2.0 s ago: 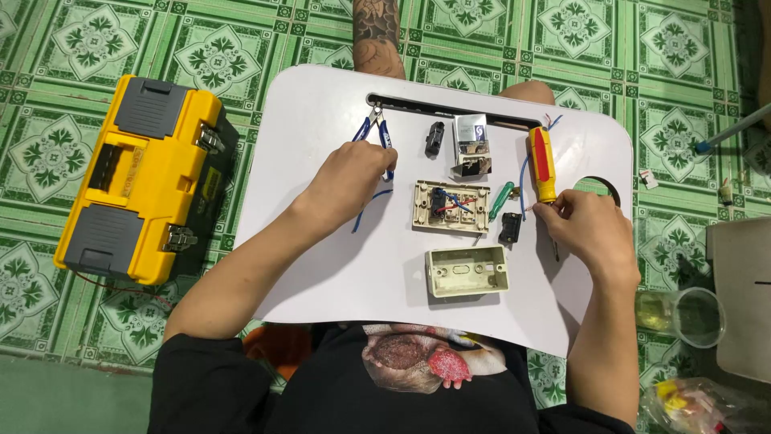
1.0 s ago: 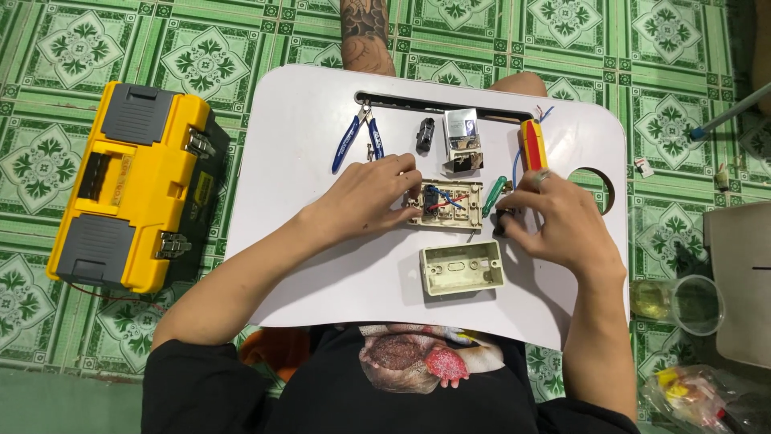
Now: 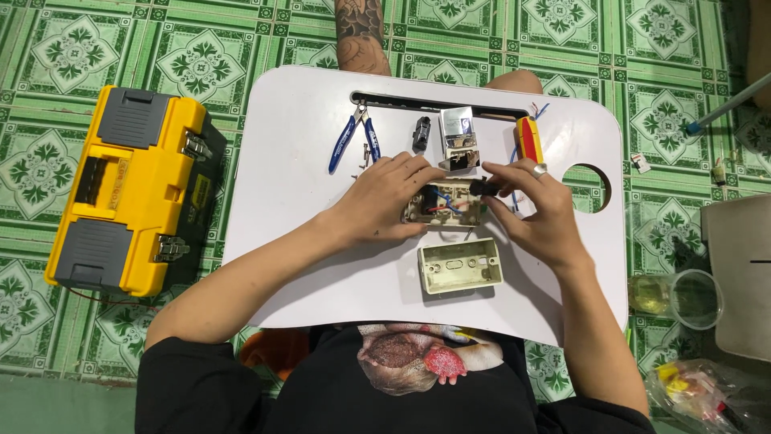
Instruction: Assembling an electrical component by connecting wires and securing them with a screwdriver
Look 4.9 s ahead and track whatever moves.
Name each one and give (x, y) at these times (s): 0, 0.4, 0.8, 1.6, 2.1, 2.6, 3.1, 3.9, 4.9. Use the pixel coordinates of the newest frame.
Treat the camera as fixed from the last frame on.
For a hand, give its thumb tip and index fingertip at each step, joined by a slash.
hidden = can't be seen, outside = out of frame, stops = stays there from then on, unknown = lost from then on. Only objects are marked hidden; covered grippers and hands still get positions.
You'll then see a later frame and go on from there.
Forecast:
cream socket faceplate with red and blue wires: (446, 203) (466, 184) (472, 190) (477, 188) (477, 191) (473, 194) (458, 197) (440, 218) (434, 218)
black switch module: (484, 188) (488, 190) (469, 201) (472, 202) (470, 201) (464, 202) (447, 205) hidden (430, 214)
large yellow and red screwdriver: (529, 147) (529, 147) (529, 147) (529, 147) (529, 147) (529, 147) (529, 147) (529, 147) (603, 131)
left hand: (424, 227)/(442, 175) (443, 204)/(447, 189) (439, 208)/(449, 204) (442, 215)/(452, 210) (440, 210)/(452, 208) (440, 211)/(456, 202) (432, 224)/(455, 191) (428, 237)/(427, 202) (422, 242)/(436, 182)
right hand: (488, 195)/(483, 169) (496, 197)/(501, 185) (473, 203)/(478, 196) (480, 194)/(484, 194) (477, 194)/(487, 197) (476, 202)/(492, 174) (458, 208)/(479, 189) (453, 208)/(465, 182) (577, 160)/(588, 143)

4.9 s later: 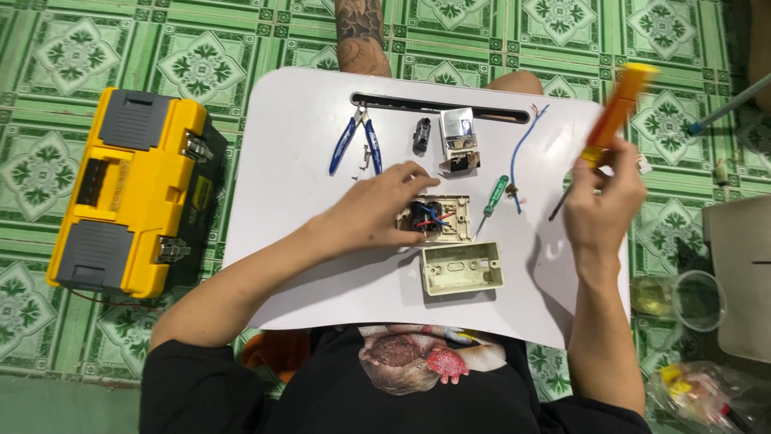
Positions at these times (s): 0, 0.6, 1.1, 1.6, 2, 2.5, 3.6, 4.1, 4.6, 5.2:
large yellow and red screwdriver: (606, 130) (633, 150) (599, 181) (566, 183) (564, 183) (596, 177) (494, 202) (494, 210) (482, 207) (487, 212)
left hand: (425, 243)/(438, 182) (335, 178)/(350, 182) (421, 191)/(421, 189) (436, 195)/(438, 191) (436, 196)/(439, 196) (442, 194)/(448, 172) (425, 236)/(434, 214) stops
right hand: (580, 160)/(591, 143) (590, 168)/(613, 136) (555, 177)/(582, 162) (537, 188)/(556, 163) (526, 192)/(544, 167) (557, 184)/(583, 156) (466, 224)/(472, 199) (454, 228)/(459, 220) (449, 227)/(455, 220) (453, 229)/(450, 219)

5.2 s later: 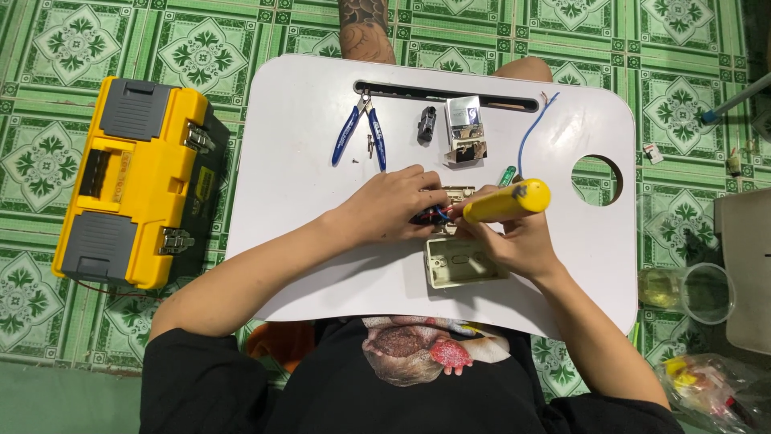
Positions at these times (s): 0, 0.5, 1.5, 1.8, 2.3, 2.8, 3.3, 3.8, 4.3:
large yellow and red screwdriver: (498, 205) (499, 209) (501, 218) (502, 211) (504, 205) (483, 214) (496, 201) (509, 191) (498, 199)
right hand: (458, 221)/(456, 210) (462, 221)/(457, 218) (459, 228)/(465, 228) (457, 223)/(458, 218) (461, 223)/(460, 218) (449, 223)/(453, 218) (453, 220)/(455, 206) (454, 221)/(460, 214) (455, 214)/(464, 205)

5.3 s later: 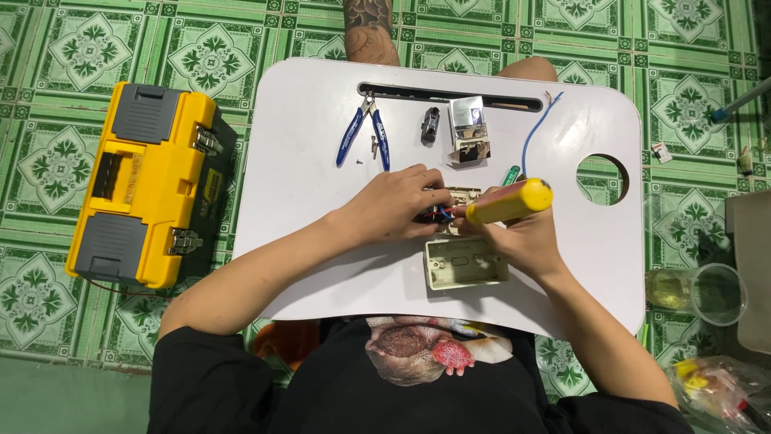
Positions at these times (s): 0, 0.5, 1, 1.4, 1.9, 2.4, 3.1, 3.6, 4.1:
large yellow and red screwdriver: (501, 205) (501, 181) (491, 204) (483, 200) (563, 179) (574, 169) (566, 160) (572, 148) (504, 160)
left hand: (434, 226)/(442, 206) (435, 223)/(442, 203) (434, 225)/(443, 205) (432, 225)/(444, 205) (368, 169)/(376, 161) (352, 163)/(362, 166) (359, 155)/(371, 142) (441, 235)/(442, 190) (415, 213)/(435, 185)
right hand: (459, 221)/(465, 218) (468, 217)/(464, 208) (458, 215)/(467, 211) (459, 215)/(469, 210) (518, 181)/(531, 155) (526, 176)/(531, 156) (523, 177)/(527, 156) (550, 169)/(533, 179) (499, 178)/(515, 171)

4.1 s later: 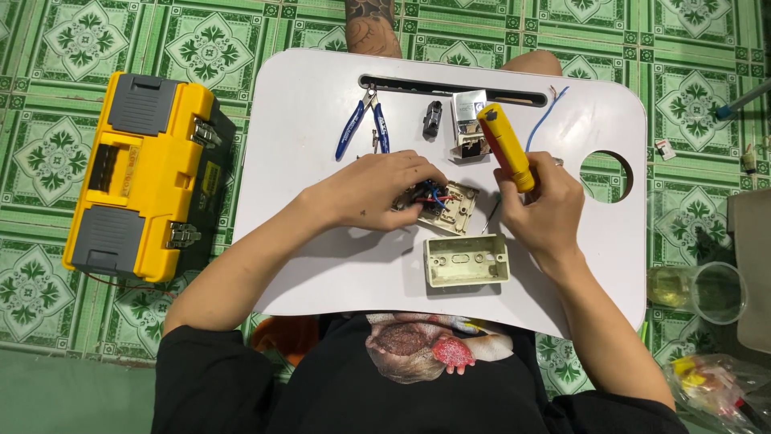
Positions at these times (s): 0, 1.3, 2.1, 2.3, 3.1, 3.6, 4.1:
cream socket faceplate with red and blue wires: (440, 205) (441, 205) (441, 205) (440, 206) (443, 207) (453, 187) (460, 183)
large yellow and red screwdriver: (510, 157) (556, 155) stops
small green screwdriver: (493, 211) (497, 192) (492, 190) (487, 190) (488, 192) (502, 166) (505, 188)
left hand: (415, 209)/(435, 181) (433, 191)/(439, 186) (434, 192)/(437, 188) (433, 191)/(437, 189) (433, 192)/(434, 184) (442, 183)/(440, 175) (447, 183)/(441, 176)
right hand: (500, 174)/(517, 167) (497, 212)/(487, 208) (474, 194)/(472, 174) (472, 191)/(471, 178) (474, 186)/(470, 182) (509, 170)/(500, 167) (490, 183)/(493, 184)

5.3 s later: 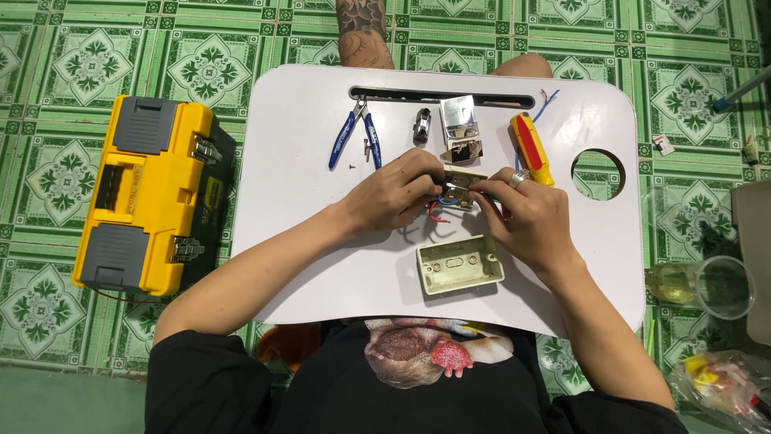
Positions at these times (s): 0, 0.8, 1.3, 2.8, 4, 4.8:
left hand: (441, 191)/(432, 192) (443, 196)/(433, 198) (443, 197)/(433, 196) (439, 197)/(435, 199) (446, 204)/(442, 206) (447, 202)/(442, 199)

